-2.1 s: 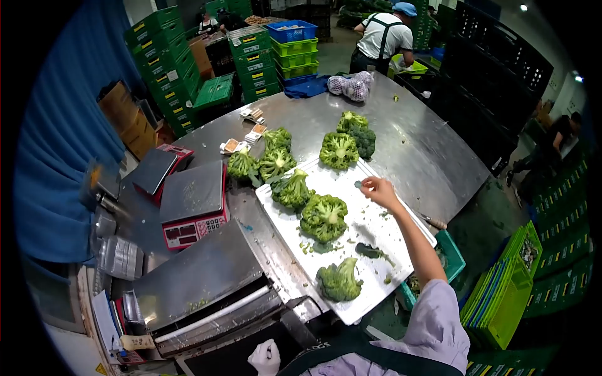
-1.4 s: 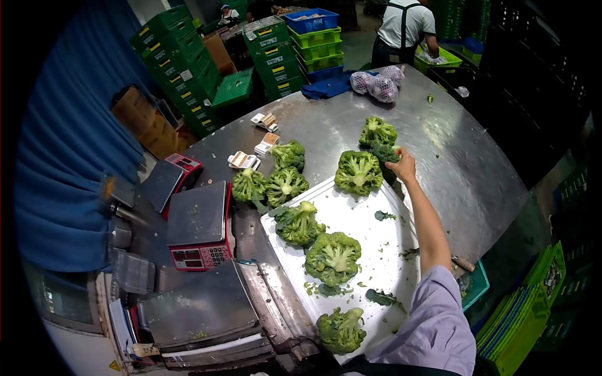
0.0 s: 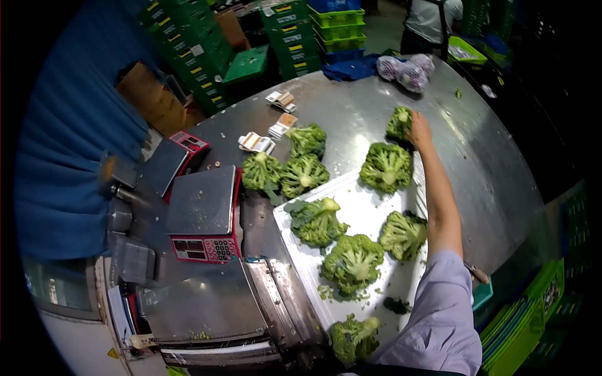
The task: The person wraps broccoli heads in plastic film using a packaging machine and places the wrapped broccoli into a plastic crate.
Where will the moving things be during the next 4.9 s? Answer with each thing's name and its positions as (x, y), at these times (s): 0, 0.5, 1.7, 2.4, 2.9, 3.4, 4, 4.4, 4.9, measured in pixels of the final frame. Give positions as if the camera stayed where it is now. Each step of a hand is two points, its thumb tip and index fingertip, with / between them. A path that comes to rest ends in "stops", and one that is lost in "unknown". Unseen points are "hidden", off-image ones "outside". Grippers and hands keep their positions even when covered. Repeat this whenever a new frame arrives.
large broccoli head: (403, 125) (415, 125) (176, 232) (152, 264) (158, 340) stops
sheet of clear plastic film: hidden hidden (203, 353) (203, 353) (203, 353) (202, 360) (143, 309) (144, 337) (155, 369)
left hand: outside (253, 366)/(252, 366) outside outside (179, 374)/(177, 371) (179, 364)/(180, 363) (137, 320)/(134, 313) (144, 334)/(131, 329) (145, 361)/(144, 358)
right hand: (406, 129)/(412, 113) (417, 135)/(424, 125) (182, 227)/(170, 205) (167, 265)/(149, 246) (185, 342)/(169, 337) (226, 368)/(224, 366) (154, 322)/(152, 289) (156, 350)/(150, 325) (166, 363)/(165, 356)

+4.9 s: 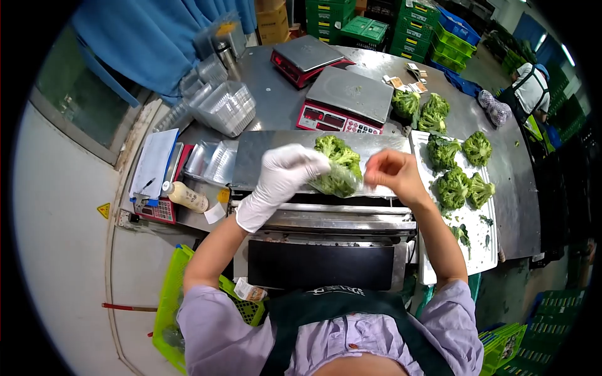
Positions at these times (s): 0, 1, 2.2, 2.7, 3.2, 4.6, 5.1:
sheet of clear plastic film: (344, 180) (316, 196) stops
left hand: (324, 168)/(323, 164) (320, 164)/(318, 152) (341, 171)/(341, 152) (322, 166)/(325, 147) (322, 166)/(323, 149) (323, 166)/(319, 152) (324, 167)/(319, 153)
right hand: (367, 176)/(367, 168) (335, 127)/(344, 129) (350, 178)/(354, 173) (381, 177)/(379, 178) (415, 246)/(413, 240) (345, 174)/(354, 170) (341, 173)/(352, 163)

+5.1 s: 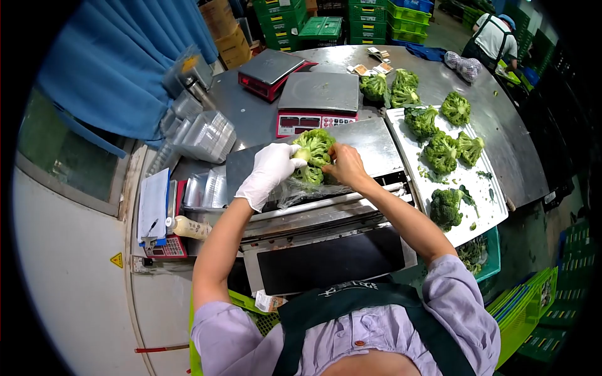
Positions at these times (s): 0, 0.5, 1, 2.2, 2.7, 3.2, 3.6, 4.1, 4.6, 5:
sheet of clear plastic film: (301, 193) (301, 193) (301, 193) (301, 193) (301, 193) (315, 201) (330, 236) (328, 236) (300, 177) (318, 173)
left hand: (304, 165)/(297, 154) (304, 164)/(296, 154) (305, 165)/(297, 153) (304, 165)/(295, 154) (305, 163)/(297, 151) (311, 194)/(302, 166) (304, 239)/(306, 244) (298, 259)/(297, 251) (240, 158)/(239, 176) (317, 159)/(307, 138)
right hand: (324, 168)/(332, 155) (323, 167)/(330, 155) (324, 167)/(330, 159) (325, 173)/(325, 170) (408, 253)/(401, 251) (319, 198)/(322, 192) (353, 241)/(355, 238) (359, 265)/(354, 252) (346, 164)/(347, 162) (329, 162)/(332, 171)

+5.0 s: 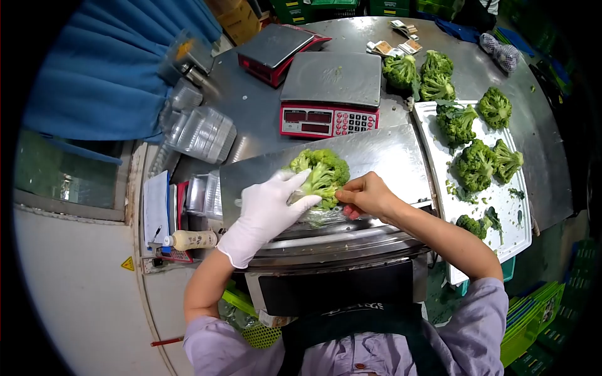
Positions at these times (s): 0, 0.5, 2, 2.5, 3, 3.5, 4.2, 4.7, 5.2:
large broccoli head: (318, 177) (312, 179) (313, 178) (314, 187) (299, 235) (307, 165) (343, 74) (342, 76) (320, 89)
sheet of clear plastic film: (318, 216) (316, 220) (316, 222) (314, 220) (304, 289) (304, 284) (292, 261) (291, 267) (282, 279)
left hand: (316, 203)/(304, 169) (312, 201)/(298, 177) (309, 204)/(296, 180) (308, 203)/(302, 174) (323, 338)/(327, 319) (313, 334)/(307, 315) (263, 300)/(263, 286) (264, 307)/(263, 292) (234, 299)/(223, 289)
right hand: (336, 192)/(340, 201) (338, 198)/(340, 199) (322, 196)/(327, 190) (389, 247)/(401, 240) (435, 275)/(434, 255) (324, 147)/(321, 133) (349, 63)/(360, 43) (341, 74)/(350, 52) (340, 86)/(344, 75)

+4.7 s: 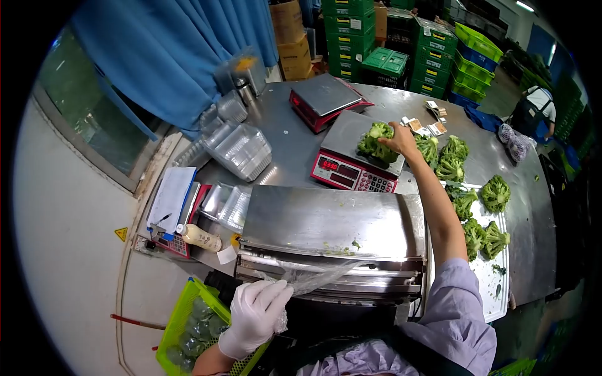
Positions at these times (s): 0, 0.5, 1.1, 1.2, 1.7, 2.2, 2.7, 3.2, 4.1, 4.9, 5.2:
large broccoli head: (379, 144) (362, 150) (318, 251) (318, 251) (318, 251) (327, 211) (326, 217) (335, 341) (326, 349) (321, 337) (325, 357)
sheet of clear plastic film: (310, 278) (304, 287) (312, 272) (314, 270) (332, 193) (324, 204) (324, 213) (329, 334) (325, 345) (321, 333) (326, 354)
left hand: (281, 304)/(289, 289) (262, 288)/(262, 275) (275, 293)/(290, 261) (279, 288)/(290, 258) (324, 214)/(339, 150) (303, 179)/(307, 176) (313, 236)/(317, 197) (313, 347)/(316, 327) (283, 347)/(284, 362) (294, 318)/(295, 318) (321, 335)/(328, 333)
right hand: (379, 141)/(390, 125) (377, 152)/(382, 143) (342, 264)/(341, 249) (347, 265)/(348, 260) (378, 174)/(372, 167) (339, 230)/(341, 188) (335, 227)/(340, 194) (342, 347)/(356, 323) (370, 345)/(375, 357) (353, 328)/(360, 337) (340, 338)/(350, 345)

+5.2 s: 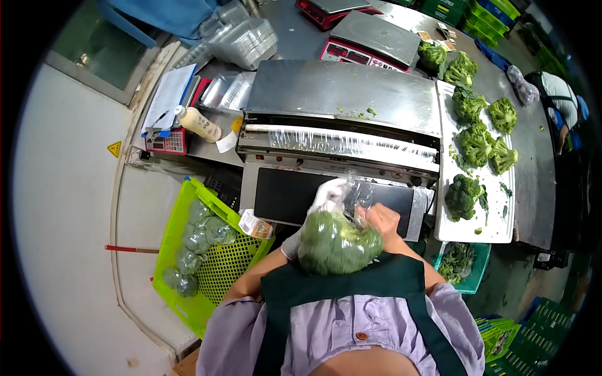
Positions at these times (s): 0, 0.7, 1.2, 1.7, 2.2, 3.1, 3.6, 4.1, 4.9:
large broccoli head: (339, 243) (354, 271) (362, 269) (365, 253) (335, 234) (213, 265) (214, 255) (217, 255) hidden
sheet of clear plastic film: (342, 233) (372, 261) (370, 265) (372, 247) (329, 236) (205, 266) (206, 255) (210, 256) hidden
left hand: (337, 206)/(344, 206) (377, 238)/(388, 243) (361, 217)/(372, 212) (327, 228)/(372, 226) (309, 256)/(318, 210) (200, 264)/(200, 257) (203, 256)/(196, 258) (202, 247)/(203, 252) (185, 225)/(186, 227)
right hand: (359, 212)/(370, 221) (386, 210)/(390, 171) (312, 256)/(314, 250) (398, 203)/(377, 186) (349, 241)/(342, 214) (279, 245)/(277, 239) (274, 240)/(275, 235) (279, 243)/(280, 239) (341, 229)/(340, 224)

